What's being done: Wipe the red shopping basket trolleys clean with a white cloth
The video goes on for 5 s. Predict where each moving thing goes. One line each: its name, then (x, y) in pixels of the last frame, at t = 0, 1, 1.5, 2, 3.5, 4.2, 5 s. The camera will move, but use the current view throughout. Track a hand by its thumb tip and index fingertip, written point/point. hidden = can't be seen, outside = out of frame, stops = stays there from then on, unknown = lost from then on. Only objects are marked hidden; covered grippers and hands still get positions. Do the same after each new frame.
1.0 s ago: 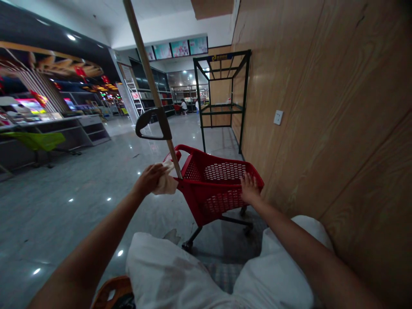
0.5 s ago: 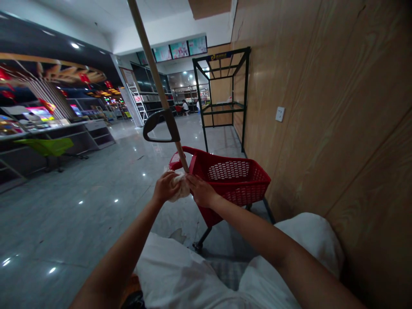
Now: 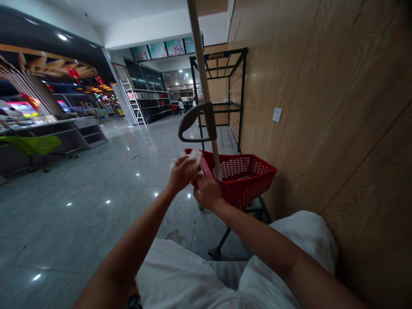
red shopping basket trolley: (233, 180) (234, 176) (231, 176) (229, 175) (226, 175) (224, 174) (220, 175)
white cloth: (194, 160) (209, 164) (216, 166) (200, 168) (207, 168) (198, 169) (188, 174)
right hand: (197, 189)/(196, 178) (235, 180)/(230, 175) (229, 172)/(232, 170) (230, 169)/(229, 164) (226, 172)/(227, 173) (227, 172)/(227, 172) (232, 172)/(231, 172)

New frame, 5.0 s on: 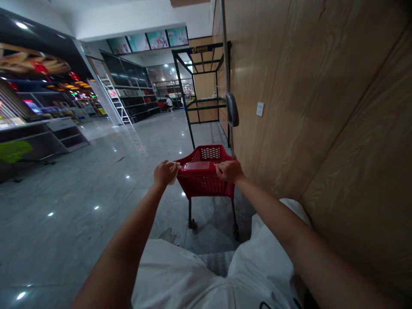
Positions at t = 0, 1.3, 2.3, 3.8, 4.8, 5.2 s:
red shopping basket trolley: (206, 172) (202, 180) (202, 183) (203, 180) stops
white cloth: (174, 173) (208, 184) (194, 190) (206, 185) (206, 182) (183, 193)
left hand: (176, 164)/(175, 167) (218, 173)/(220, 175) (203, 181)/(203, 177) (216, 178)/(215, 178) (213, 181)/(211, 174) (190, 190)/(190, 182)
right hand: (217, 168)/(217, 168) (224, 176)/(227, 177) (230, 173)/(231, 173) (229, 178)/(226, 175) (229, 174)/(226, 171) (232, 171)/(229, 168)

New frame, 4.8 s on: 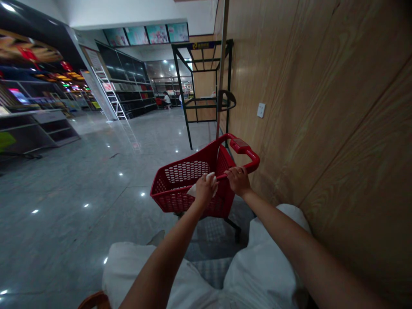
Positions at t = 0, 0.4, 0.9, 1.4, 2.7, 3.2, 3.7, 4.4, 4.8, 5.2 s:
red shopping basket trolley: (200, 180) (202, 181) (205, 177) (206, 173) (214, 171) (217, 172) stops
white cloth: (203, 185) (179, 195) (188, 192) (178, 200) (197, 202) (201, 201) (200, 202) (207, 193) (205, 197) (206, 203)
left hand: (212, 183)/(209, 176) (187, 192)/(187, 184) (199, 190)/(199, 182) (193, 197)/(195, 188) (203, 206)/(209, 199) (203, 203)/(203, 196) (210, 201)/(210, 194) (206, 191)/(200, 181) (216, 204)/(217, 194) (208, 205)/(211, 197)
right hand: (229, 177)/(225, 173) (232, 174)/(228, 170) (216, 193)/(206, 181) (210, 196)/(202, 183) (216, 211)/(211, 199) (213, 205)/(210, 198) (204, 195)/(204, 194) (224, 200)/(219, 197) stops

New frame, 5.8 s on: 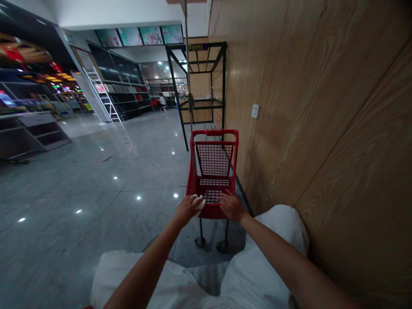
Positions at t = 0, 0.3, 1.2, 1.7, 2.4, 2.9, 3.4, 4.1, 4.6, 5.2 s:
red shopping basket trolley: (213, 173) (212, 173) (213, 172) (212, 173) (211, 173) (209, 174) (204, 176) (194, 177) (190, 178) (186, 184)
white cloth: (198, 204) (199, 205) (194, 201) (204, 203) (200, 202) (196, 201) (205, 204) (188, 188) (188, 190) (188, 193)
left hand: (201, 208)/(205, 200) (214, 207)/(218, 198) (202, 208)/(209, 199) (211, 209)/(218, 199) (208, 209)/(214, 200) (203, 208)/(207, 200) (207, 214)/(216, 208) (199, 195)/(205, 187) unknown
right hand: (220, 206)/(216, 204) (220, 210)/(215, 202) (223, 208)/(220, 205) (221, 209)/(218, 203) (222, 207)/(220, 205) (228, 203)/(225, 198) (224, 212)/(219, 207) (211, 211)/(209, 194) (216, 209)/(211, 196) (215, 204)/(210, 199)

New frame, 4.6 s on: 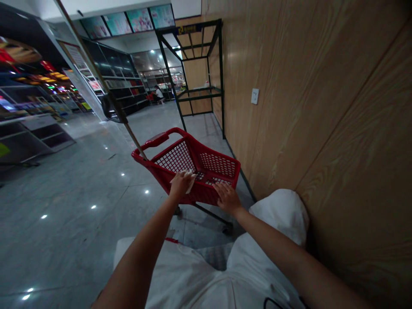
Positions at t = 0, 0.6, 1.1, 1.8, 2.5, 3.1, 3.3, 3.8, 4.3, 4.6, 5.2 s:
red shopping basket trolley: (192, 170) (188, 175) (185, 178) (181, 181) stops
white cloth: (191, 181) (191, 184) (182, 188) (180, 188) (185, 194) (175, 192) (189, 194) (158, 190) (197, 188) (141, 188) (160, 182)
right hand: (219, 197)/(213, 185) (218, 192)/(212, 188) (217, 192)/(213, 189) (214, 193)/(211, 191) (214, 193)/(210, 190) (215, 194)/(210, 190) (216, 194)/(210, 190) (216, 195)/(211, 191) (217, 193)/(214, 191) (219, 187)/(216, 186) (192, 192)/(191, 184)

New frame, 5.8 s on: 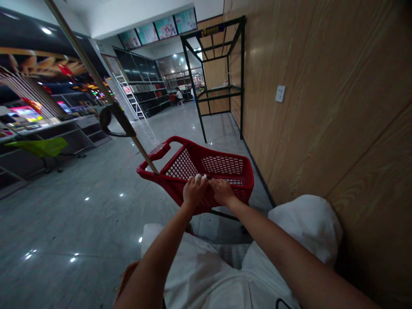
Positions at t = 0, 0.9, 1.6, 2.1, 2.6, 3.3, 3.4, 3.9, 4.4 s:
red shopping basket trolley: (201, 177) (203, 178) (203, 177) (203, 177) (201, 176) (199, 176) (199, 175) (207, 169) (212, 168)
white cloth: (198, 179) (171, 179) (192, 179) (190, 184) (195, 184) (207, 188) (207, 188) (197, 179) (207, 188)
left hand: (205, 184)/(207, 179) (181, 180)/(184, 175) (196, 183)/(199, 178) (201, 183)/(203, 176) (207, 184)/(208, 176) (225, 183)/(226, 178) (224, 183)/(226, 180) (211, 180)/(215, 177) (221, 187)/(225, 183)
right hand: (213, 190)/(208, 182) (213, 190)/(208, 183) (213, 193)/(209, 184) (213, 193)/(209, 184) (214, 193)/(210, 184) (240, 186)/(238, 187) (238, 188)/(237, 189) (232, 201)/(227, 185) (242, 196)/(242, 187)

